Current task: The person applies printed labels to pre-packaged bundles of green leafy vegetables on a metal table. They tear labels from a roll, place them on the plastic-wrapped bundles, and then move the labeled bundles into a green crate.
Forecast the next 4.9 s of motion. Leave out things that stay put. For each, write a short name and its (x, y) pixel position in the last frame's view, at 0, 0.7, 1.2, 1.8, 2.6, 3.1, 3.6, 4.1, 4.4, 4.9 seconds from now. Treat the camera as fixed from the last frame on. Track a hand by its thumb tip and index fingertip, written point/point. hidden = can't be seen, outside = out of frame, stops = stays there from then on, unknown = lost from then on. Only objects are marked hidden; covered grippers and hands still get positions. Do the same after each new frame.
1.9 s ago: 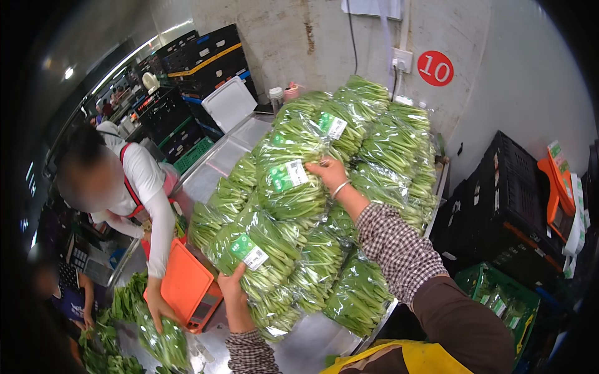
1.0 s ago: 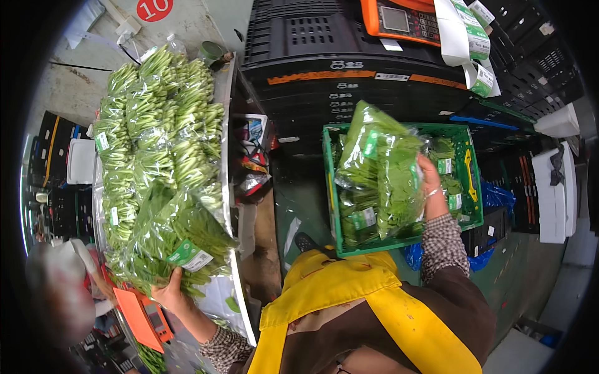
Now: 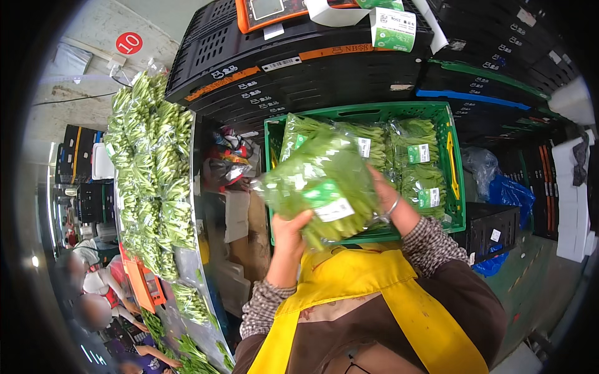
labeled bag of leafy greens: (318, 190) (306, 225) (378, 196) (370, 202) hidden hidden hidden hidden hidden (364, 207)
labeled bag of leafy greens: (336, 173) (361, 147) stops
labeled bag of leafy greens: (112, 152) (112, 152) (112, 152) (112, 152) (112, 152) (117, 145) (118, 147) (192, 199) (319, 207) (418, 136)
labeled bag of leafy greens: (128, 150) (128, 150) (128, 150) (128, 150) (128, 150) (156, 186) (159, 185) (149, 198) (128, 217) (234, 182)
left hand: (310, 212)/(300, 194) (298, 239)/(294, 229) (368, 231)/(368, 231) (281, 232)/(287, 229) (169, 269)/(170, 266) (133, 204)/(143, 218) (138, 205)/(151, 215) (138, 209)/(143, 207) (130, 238)/(132, 231) (237, 222)/(245, 202)
right hand: (368, 168)/(353, 161) (350, 167)/(355, 135) (379, 177)/(372, 155) (358, 213)/(353, 184) (163, 160)/(164, 152) (128, 141)/(140, 130) (120, 145)/(129, 134) (201, 169)/(199, 178) (340, 181)/(337, 189) (403, 171)/(409, 147)

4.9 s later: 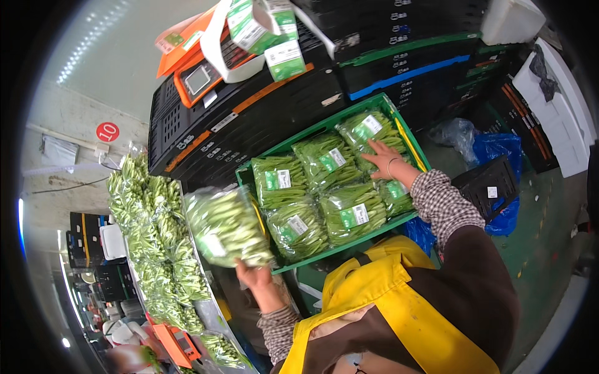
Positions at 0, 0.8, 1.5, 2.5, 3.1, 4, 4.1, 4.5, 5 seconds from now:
labeled bag of leafy greens: (371, 134) (371, 131) (370, 141) (356, 142) stops
labeled bag of leafy greens: (227, 229) (302, 222) (277, 181) (286, 178) stops
green plastic crate: (332, 182) (332, 182) (332, 182) (343, 181) (343, 203) (359, 216) (361, 216) (382, 235) (466, 282)
left hand: (234, 259)/(237, 241) (320, 216)/(305, 205) (285, 192)/(266, 182) (263, 211)/(246, 202) (265, 209)/(263, 212) (333, 203)/(327, 208) (337, 201)/(331, 206) (337, 201)/(331, 208) (387, 233)/(381, 243)
right hand: (370, 170)/(367, 146) (371, 182)/(370, 154) (369, 162)/(364, 132) (399, 139)/(400, 122) (410, 184)/(414, 185) (411, 209)/(418, 202) (414, 209)/(420, 204) (440, 239)/(439, 239) (489, 303)/(484, 303)

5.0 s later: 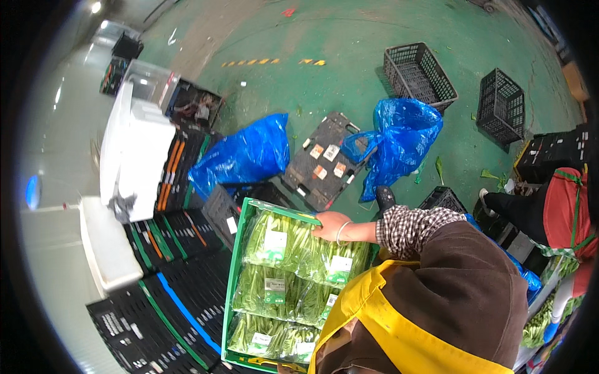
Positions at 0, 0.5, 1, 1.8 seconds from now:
green plastic crate: (292, 292) (278, 204) (277, 190) (291, 208)
left hand: (280, 349)/(285, 354) (240, 287)/(246, 294) (239, 274)/(240, 279) (243, 282)/(244, 286)
right hand: (314, 231)/(321, 226) (324, 139)/(335, 137) (318, 125)/(329, 125) (345, 140)/(353, 139)

